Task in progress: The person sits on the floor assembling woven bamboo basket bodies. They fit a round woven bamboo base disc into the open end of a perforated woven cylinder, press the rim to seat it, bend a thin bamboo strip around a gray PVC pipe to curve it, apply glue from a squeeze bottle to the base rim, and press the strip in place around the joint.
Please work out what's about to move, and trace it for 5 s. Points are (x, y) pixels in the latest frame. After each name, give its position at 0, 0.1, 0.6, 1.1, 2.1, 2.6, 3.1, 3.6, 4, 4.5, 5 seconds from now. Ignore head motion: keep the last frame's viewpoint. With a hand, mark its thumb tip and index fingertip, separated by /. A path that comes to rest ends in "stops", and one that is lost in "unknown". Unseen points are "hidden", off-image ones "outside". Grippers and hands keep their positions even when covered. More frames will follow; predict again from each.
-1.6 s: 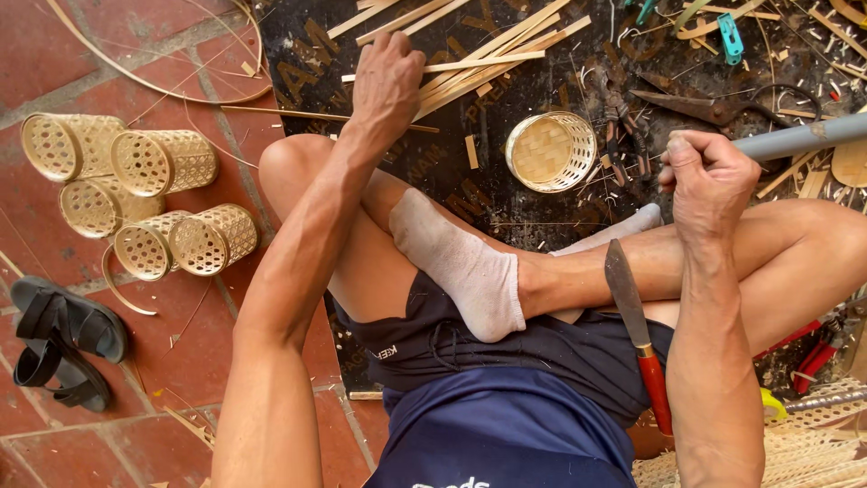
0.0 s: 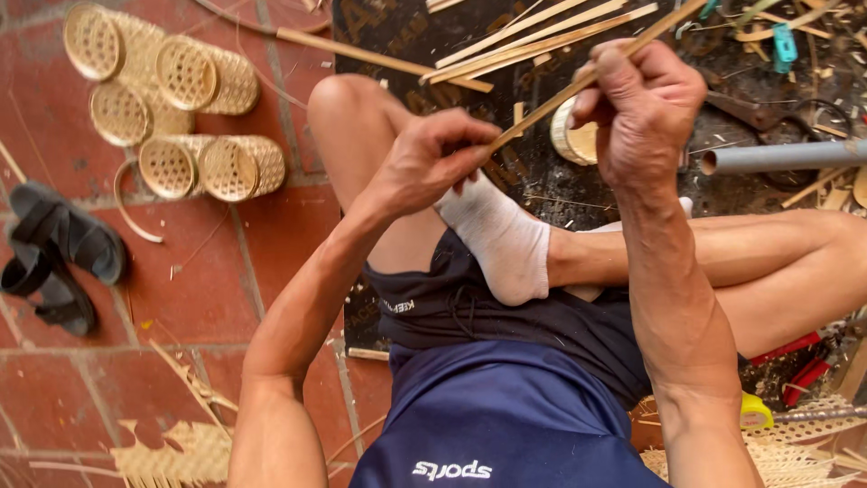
gray PVC pipe: (793, 157) (793, 157) (793, 157) (793, 157) (842, 92) (667, 126) (691, 194) (762, 396) (663, 166) (665, 235) (605, 249)
thin bamboo strip: (585, 81) (580, 94) (589, 91) (661, 138) (847, 261) (729, 313) (687, 317) (668, 247) (628, 274) (596, 291) (556, 313)
left hand: (489, 151)/(499, 144) (446, 180)/(455, 174) (325, 269)/(294, 259) (315, 282)/(311, 274) (739, 172)/(748, 150) (598, 174)/(630, 192) (585, 239)/(610, 279) (626, 349)/(618, 346) (583, 212)/(593, 225) (578, 254)/(603, 296) (571, 268)/(582, 317)
right hand: (610, 56)/(599, 60) (609, 63)/(600, 71) (644, 74)/(644, 80) unknown

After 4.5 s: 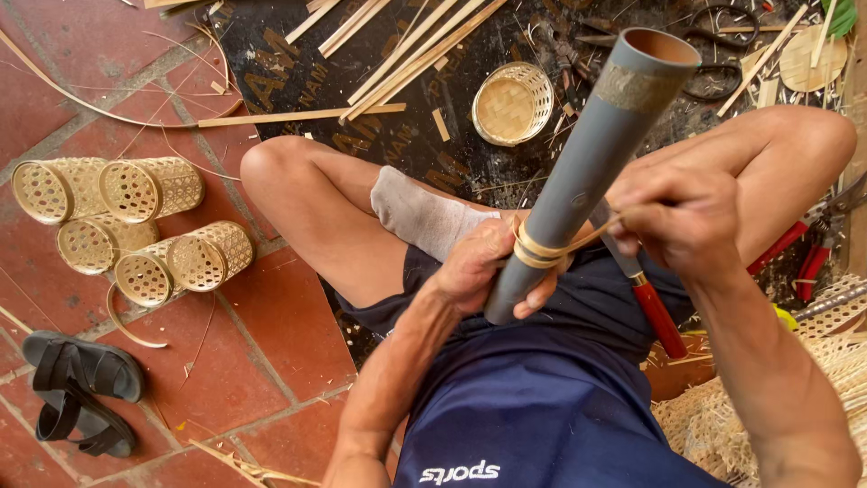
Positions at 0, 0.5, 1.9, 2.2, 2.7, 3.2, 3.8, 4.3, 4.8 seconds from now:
gray PVC pipe: (583, 176) (531, 212) (541, 191) (491, 115) (528, 120) (552, 176) (610, 290) (601, 249) (588, 294)
thin bamboo strip: (545, 252) (514, 287) (566, 134) (702, 30) (637, 159) (575, 241) (528, 274) (547, 269) (541, 309)
left hand: (504, 224)/(548, 255) (502, 240)/(535, 282) (509, 214)/(490, 158) (476, 169)/(487, 150) (486, 193)/(525, 192) (488, 234)/(538, 263) (541, 287)/(542, 265) (532, 272)/(545, 291) (542, 291)/(549, 346)
right hand: (624, 213)/(623, 216) (519, 193)/(522, 186) (586, 137)/(586, 136) (735, 103)/(725, 99) (616, 230)/(600, 215) (607, 227)/(584, 229) (540, 243)/(515, 232) (550, 305)/(544, 295) (539, 334)/(528, 319)

